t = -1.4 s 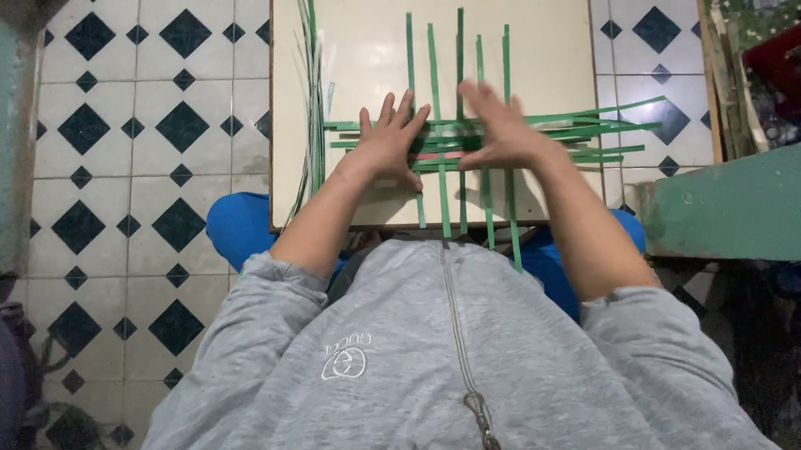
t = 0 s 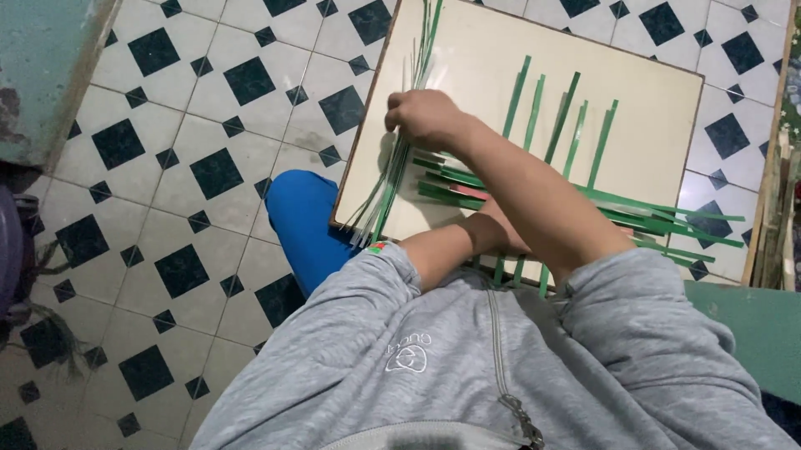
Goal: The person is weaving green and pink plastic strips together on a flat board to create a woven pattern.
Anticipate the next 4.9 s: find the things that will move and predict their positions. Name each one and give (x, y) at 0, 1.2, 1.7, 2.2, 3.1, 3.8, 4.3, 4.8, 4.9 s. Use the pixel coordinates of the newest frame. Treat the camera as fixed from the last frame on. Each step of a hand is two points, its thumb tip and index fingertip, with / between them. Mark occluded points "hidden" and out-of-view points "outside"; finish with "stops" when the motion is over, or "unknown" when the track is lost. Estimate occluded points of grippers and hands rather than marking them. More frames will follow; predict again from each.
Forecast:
translucent white plastic strip: (407, 119) (791, 226) (689, 192) (663, 189) (653, 157) (622, 159) (623, 96) (605, 139) (596, 147)
left hand: (537, 245)/(543, 208) (545, 251)/(565, 209) (547, 251)/(561, 210) (547, 251)/(558, 210) (547, 248)/(556, 208) stops
right hand: (392, 128)/(391, 135) (686, 198)/(688, 198) (649, 174)/(648, 171) (571, 153)/(570, 143) (557, 133)/(556, 113) (538, 104)/(540, 91) (553, 118)/(550, 108) (545, 124)/(539, 123) (544, 129)/(539, 131)

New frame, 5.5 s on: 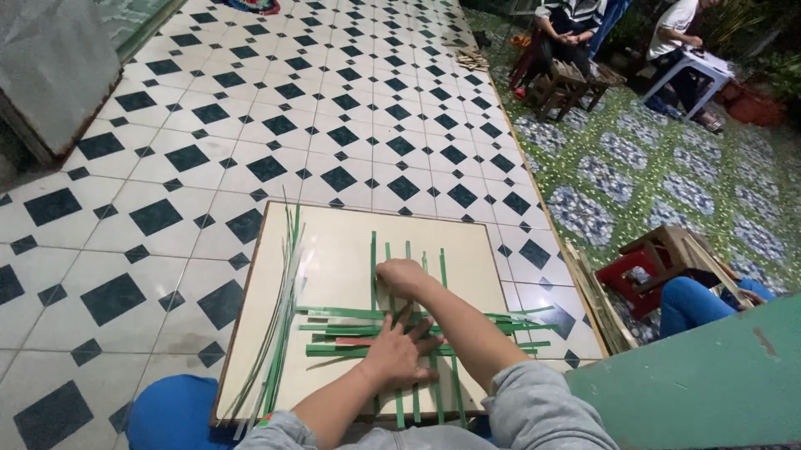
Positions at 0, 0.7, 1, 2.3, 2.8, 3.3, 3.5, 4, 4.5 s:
translucent white plastic strip: (448, 283) (438, 273) (416, 272) (422, 303) (420, 294) (420, 311) (422, 313) (418, 317) (420, 321)
left hand: (441, 375)/(445, 337) (442, 377)/(448, 335) (442, 377)/(443, 344) (443, 377)/(438, 340) (442, 370)/(436, 337) (442, 384)/(443, 345) (446, 386)/(443, 345) (442, 386)/(438, 348) (423, 351)/(410, 314)
right hand: (388, 285)/(385, 284) (377, 278)/(372, 272) (346, 269)/(343, 261) (407, 301)/(400, 306) (421, 295)/(415, 287) (458, 309)/(452, 302) (428, 313)/(421, 309) (415, 315)/(402, 314) (457, 327)/(449, 308)

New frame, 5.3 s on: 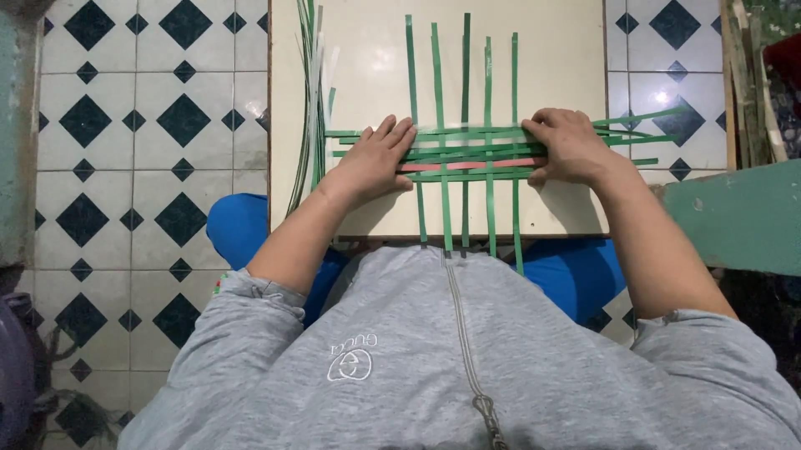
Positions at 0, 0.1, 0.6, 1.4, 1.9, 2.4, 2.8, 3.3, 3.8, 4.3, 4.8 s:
left hand: (414, 190)/(414, 131) (415, 188)/(415, 131) (429, 192)/(441, 126) (458, 187)/(465, 127) (411, 201)/(421, 126) (414, 205)/(420, 125) (414, 203)/(421, 124) (422, 200)/(428, 117) (487, 195)/(486, 140) (487, 188)/(488, 142) (488, 187)/(481, 146)
right hand: (530, 182)/(521, 123) (530, 182)/(521, 123) (508, 185)/(481, 119) (511, 182)/(484, 123) (502, 188)/(482, 124) (459, 209)/(430, 139) (448, 212)/(429, 139) (489, 161)/(485, 106) (517, 178)/(517, 120) (518, 182)/(518, 128) (385, 124)/(375, 113)

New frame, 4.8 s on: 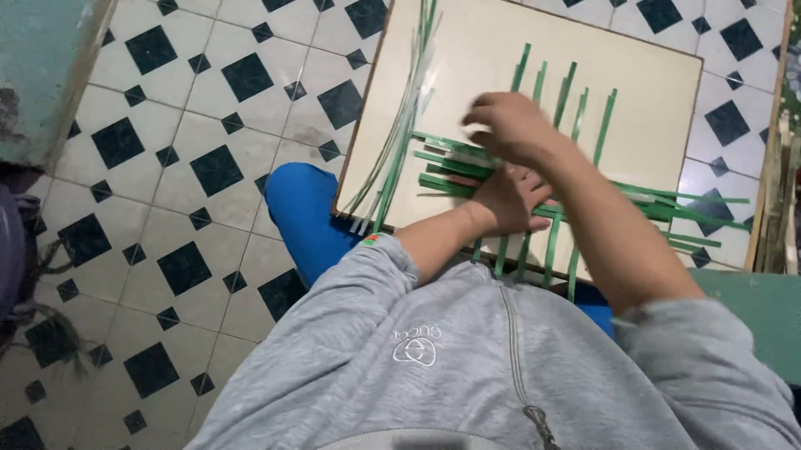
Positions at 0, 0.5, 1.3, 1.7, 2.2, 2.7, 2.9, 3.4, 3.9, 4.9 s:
green plastic strip: hidden (403, 125) (402, 120) (553, 148) (742, 182) (770, 196) (763, 181) (748, 193) (704, 189) (661, 166)
left hand: (555, 225)/(557, 185) (558, 225)/(571, 189) (548, 209)/(559, 181) (555, 217)/(565, 173) (562, 226)/(566, 184) (557, 227)/(563, 185) stops
right hand: (473, 139)/(468, 126) (397, 127)/(399, 135) (350, 117)/(352, 119) outside (676, 144)/(674, 134) (678, 177)/(677, 173) (657, 166)/(658, 163) (640, 154)/(637, 157) (608, 166)/(606, 158) (539, 122)/(539, 105)

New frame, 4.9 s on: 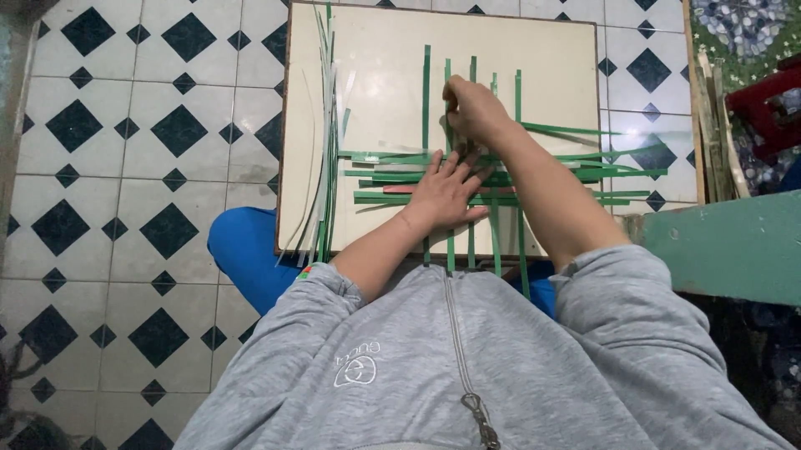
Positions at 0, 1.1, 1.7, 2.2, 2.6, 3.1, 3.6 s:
green plastic strip: (573, 131) (562, 152) (483, 113) (466, 116) (470, 141) (471, 145) (472, 152)
left hand: (491, 211)/(489, 170) (490, 212)/(490, 170) (488, 215)/(484, 170) (490, 211)/(489, 169) (490, 208)/(480, 156) (486, 206)/(469, 152) (432, 212)/(431, 157)
right hand: (454, 115)/(450, 100) (448, 126)/(442, 113) (374, 124)/(368, 114) (470, 121)/(453, 109) (478, 143)/(463, 137) (487, 156)/(479, 136) (513, 212)/(513, 149)

